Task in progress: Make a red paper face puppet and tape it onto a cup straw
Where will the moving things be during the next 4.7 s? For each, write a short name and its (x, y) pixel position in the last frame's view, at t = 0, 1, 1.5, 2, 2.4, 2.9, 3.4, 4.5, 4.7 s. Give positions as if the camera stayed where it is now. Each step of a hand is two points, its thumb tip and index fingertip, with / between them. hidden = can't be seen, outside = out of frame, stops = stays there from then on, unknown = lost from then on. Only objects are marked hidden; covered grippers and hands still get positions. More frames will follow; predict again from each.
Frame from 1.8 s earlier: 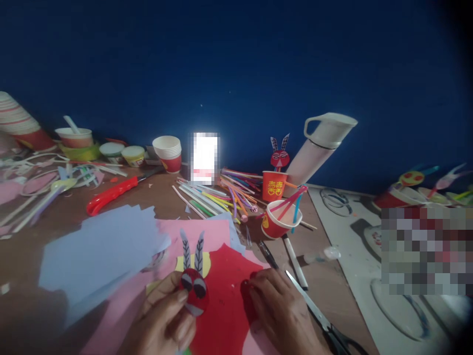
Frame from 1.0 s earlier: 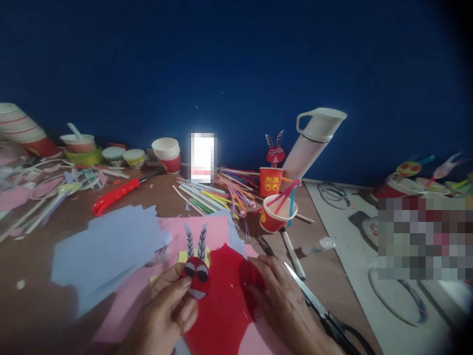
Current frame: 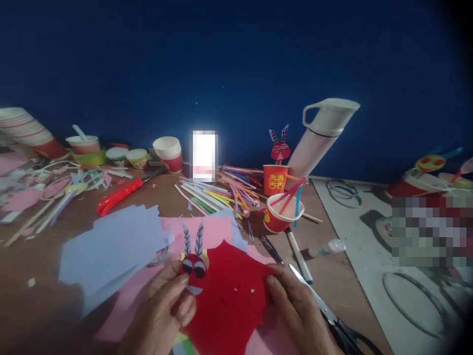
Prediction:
red paper face puppet: (194, 273) (202, 271) (166, 250) (180, 256) (194, 261) (200, 264) (203, 266) (172, 251) (180, 237)
red paper sheet: (224, 295) (225, 315) (210, 341) (213, 307) (220, 299) (224, 299) (226, 301) (216, 325) (212, 329)
left hand: (195, 273)/(189, 276) (199, 271)/(194, 271) (165, 258)/(155, 256) (176, 261)/(168, 258) (187, 267)/(180, 262) (191, 270)/(184, 276) (192, 272)/(185, 279) (161, 254)/(156, 258) (172, 241)/(171, 238)
right hand: (270, 278)/(261, 276) (268, 279)/(258, 277) (265, 313)/(253, 306) (261, 287)/(267, 307) (266, 281)/(262, 296) (268, 276)/(265, 292) (269, 276)/(267, 292) (266, 280)/(273, 307) (261, 287)/(268, 309)

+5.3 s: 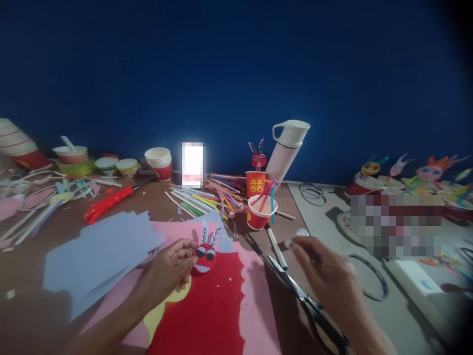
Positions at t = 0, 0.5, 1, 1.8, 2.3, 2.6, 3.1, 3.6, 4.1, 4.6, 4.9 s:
red paper face puppet: (205, 257) (202, 261) (203, 268) (203, 268) (203, 268) hidden hidden hidden hidden hidden hidden
roll of clear tape: (149, 255) (149, 255) (136, 261) (165, 254) (197, 252) (192, 256) (195, 255) (195, 254) (192, 262) (200, 253) (189, 267)
left hand: (200, 256)/(198, 250) (198, 265)/(202, 256) (138, 245)/(143, 252) (171, 256)/(173, 258) (196, 249)/(206, 248) (190, 253)/(204, 253) (191, 262)/(202, 256) (197, 250)/(206, 255) (192, 259)/(199, 265) (201, 261)/(212, 262) (196, 252)/(201, 262)
right hand: (293, 249)/(291, 246) (298, 245)/(300, 235) (225, 283)/(219, 288) (219, 284)/(217, 291) (207, 246)/(204, 235) (206, 250)/(203, 246) (209, 248)/(207, 246) (205, 249)/(207, 252) (205, 255)/(203, 251) (210, 243)/(208, 248) (199, 256)/(201, 255)

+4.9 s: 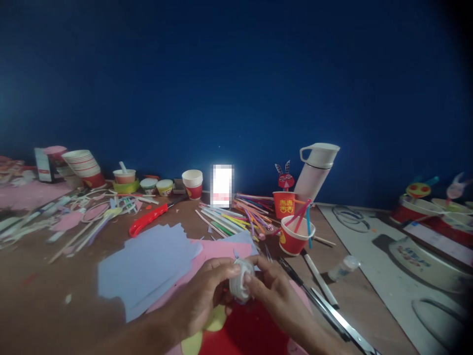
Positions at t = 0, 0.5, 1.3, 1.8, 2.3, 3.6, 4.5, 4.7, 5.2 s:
roll of clear tape: (242, 280) (242, 280) (243, 279) (244, 277) (245, 275) (248, 274) (240, 268) (241, 269) (246, 266)
left hand: (239, 268)/(244, 281) (234, 281)/(244, 283) (233, 288)/(240, 283) (236, 281)/(242, 281) (238, 273)/(244, 282) (241, 273)/(249, 284) (243, 285)/(245, 282) (245, 287)/(244, 285) (248, 279)/(251, 281)
right hand: (245, 272)/(243, 273) (245, 272)/(245, 284) (246, 274)/(245, 279) (246, 272)/(246, 278) (247, 270)/(248, 278) (247, 270)/(246, 278) (256, 273)/(254, 273) (258, 271)/(257, 278) (262, 259)/(261, 273)

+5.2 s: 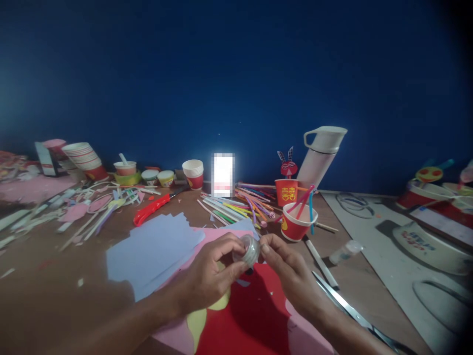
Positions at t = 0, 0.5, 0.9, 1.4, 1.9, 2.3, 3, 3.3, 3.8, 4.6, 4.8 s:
roll of clear tape: (247, 250) (235, 255) (234, 261) (237, 254) (235, 256) (239, 257) (246, 268) (248, 269) (254, 279) (270, 313) (268, 313)
left hand: (249, 263)/(252, 265) (235, 265)/(228, 267) (233, 273)/(225, 272) (236, 262)/(224, 269) (238, 267)/(227, 272) (239, 269)/(238, 263) (247, 288)/(255, 246) (247, 291)/(255, 241) (252, 277)/(256, 253) (248, 295)/(252, 296) (252, 293)/(249, 297)
right hand: (262, 244)/(261, 257) (265, 240)/(267, 256) (277, 229)/(275, 240) (246, 267)/(247, 255) (251, 259)/(251, 260) (255, 251)/(257, 258) (270, 231)/(273, 239) (277, 228)/(278, 234) (264, 247)/(265, 256) (256, 263)/(255, 274) (255, 267)/(254, 277)

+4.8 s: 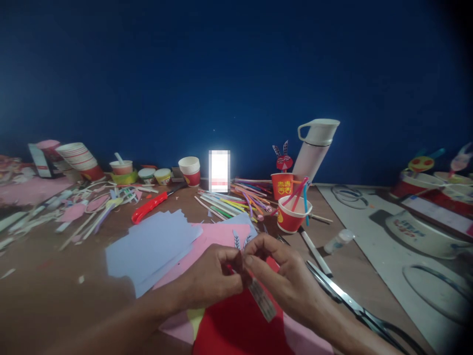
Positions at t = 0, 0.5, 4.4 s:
roll of clear tape: (262, 299) (261, 311) (258, 240)
left hand: (247, 282)/(244, 285) (251, 281)/(245, 281) (237, 248)/(234, 259)
right hand: (249, 257)/(248, 266) (257, 251)/(254, 244) unknown

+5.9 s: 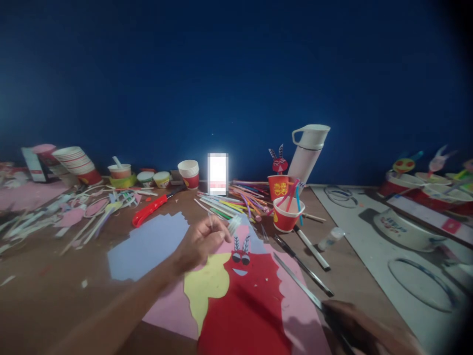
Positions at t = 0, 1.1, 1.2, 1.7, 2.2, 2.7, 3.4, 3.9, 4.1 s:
roll of clear tape: (235, 226) (214, 226) stops
small piece of clear tape: hidden (222, 226) (226, 230) (248, 232) (257, 235) (256, 233) (258, 237) (257, 234) (256, 231)
left hand: (225, 233)/(227, 240) (237, 228)/(236, 238) (243, 232)/(241, 241) (252, 231)/(247, 242) (258, 239)/(252, 242) (255, 236)/(252, 234) (251, 232)/(248, 235) (248, 227)/(242, 233) (248, 227)/(238, 232)

